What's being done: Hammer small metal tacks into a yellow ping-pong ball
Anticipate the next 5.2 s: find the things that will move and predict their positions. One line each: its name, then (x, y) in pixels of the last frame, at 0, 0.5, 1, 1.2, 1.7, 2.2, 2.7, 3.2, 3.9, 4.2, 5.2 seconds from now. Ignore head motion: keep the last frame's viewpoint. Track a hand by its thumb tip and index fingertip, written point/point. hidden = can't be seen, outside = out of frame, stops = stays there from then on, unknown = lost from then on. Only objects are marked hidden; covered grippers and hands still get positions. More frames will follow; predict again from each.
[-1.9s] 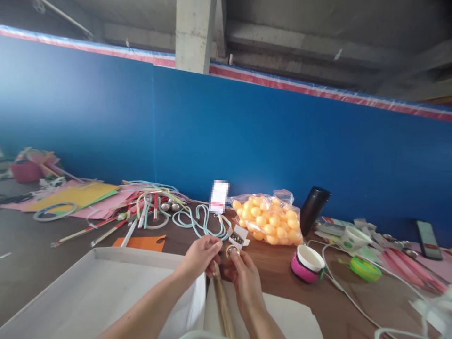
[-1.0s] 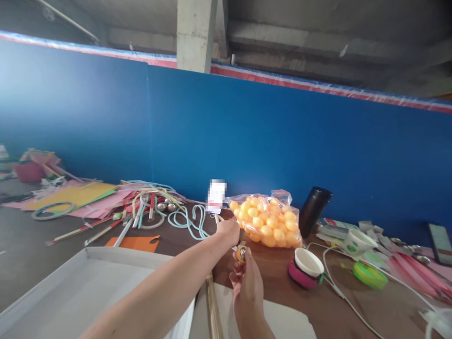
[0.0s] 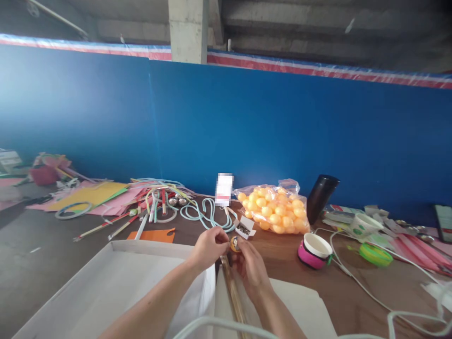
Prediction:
right hand: (240, 241)/(235, 242) (241, 240)/(238, 233) (238, 242)/(235, 234) (237, 243)/(235, 234) (238, 241)/(235, 233) (240, 240)/(233, 239) stops

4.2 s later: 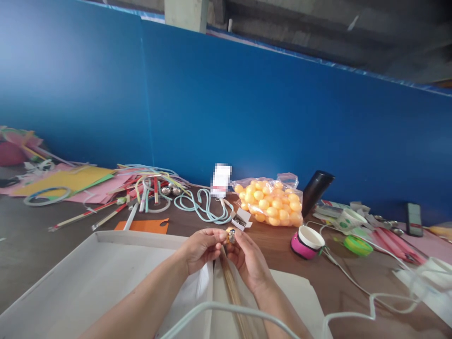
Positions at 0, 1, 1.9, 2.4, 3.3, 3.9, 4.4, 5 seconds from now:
yellow ping-pong ball studded with tacks: (230, 235) (231, 236) (232, 235) (231, 237) (231, 236) (230, 238) (232, 240) (211, 215)
small hammer with wooden handle: (232, 287) (232, 287) (232, 287) (232, 287) (232, 287) (232, 287) (232, 287) (224, 263)
left hand: (227, 236)/(224, 239) (226, 235)/(225, 237) (228, 235)/(226, 239) (228, 235)/(226, 239) (232, 236)/(225, 240) (228, 229)/(221, 237) (232, 236)/(234, 246) (207, 213)/(209, 211)
right hand: (238, 232)/(232, 232) (239, 233)/(232, 232) (239, 232)/(232, 230) (238, 233)/(232, 231) (238, 234)/(230, 234) (240, 232)/(230, 234) (242, 232)/(232, 227) (227, 271)/(224, 256)

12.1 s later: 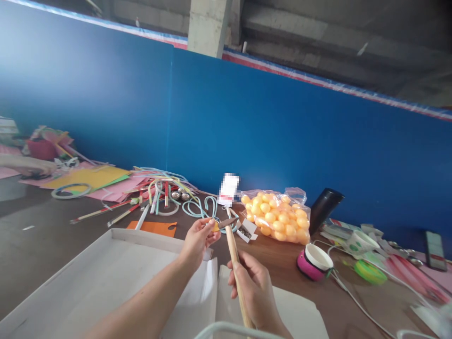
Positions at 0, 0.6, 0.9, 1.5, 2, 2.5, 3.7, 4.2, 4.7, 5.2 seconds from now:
yellow ping-pong ball studded with tacks: (215, 225) (214, 225) (215, 225) (215, 226) (217, 225) (216, 225) (219, 224) (234, 245) (235, 249) (245, 246)
small hammer with wooden handle: (236, 264) (239, 263) (240, 263) (236, 264) (245, 262) (238, 264) (232, 273) (244, 300) stops
left hand: (215, 221)/(213, 221) (214, 220)/(213, 222) (214, 220)/(213, 222) (215, 220)/(213, 222) (214, 220)/(214, 222) (214, 220)/(215, 221) (213, 221)/(219, 218) (229, 234)/(237, 234) (232, 238)/(237, 244) (242, 235)/(243, 237)
right hand: (236, 260)/(230, 254) (238, 257)/(231, 253) (238, 258)/(231, 251) (237, 258)/(229, 252) (244, 257)/(237, 253) (237, 262)/(231, 252) (232, 268)/(230, 262) (244, 249)/(238, 235) (241, 248)/(231, 243) (252, 243)/(246, 244)

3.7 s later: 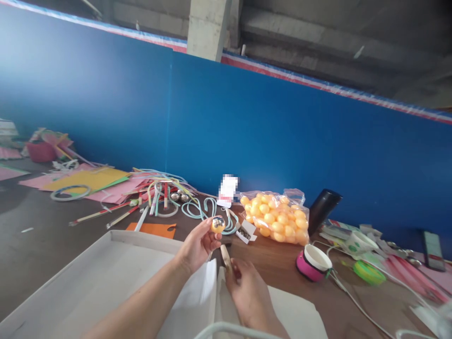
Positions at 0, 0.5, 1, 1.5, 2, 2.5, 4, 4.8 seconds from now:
yellow ping-pong ball studded with tacks: (218, 225) (233, 246) (234, 250) (244, 247) (255, 246) (254, 246) (239, 242) (241, 242)
small hammer with wooden handle: (231, 274) (240, 302) stops
left hand: (212, 222)/(218, 219) (228, 235)/(236, 235) (231, 238)/(236, 245) (241, 236)/(242, 238) (256, 223)/(253, 218) (249, 236)/(250, 232) (232, 240)/(231, 244) (233, 243)/(233, 245)
right hand: (231, 269)/(229, 263) (243, 250)/(237, 236) (240, 248)/(230, 243) (251, 243)/(245, 245) (261, 243)/(253, 242) (260, 243)/(254, 242) (246, 244)/(243, 234) (246, 243)/(242, 237)

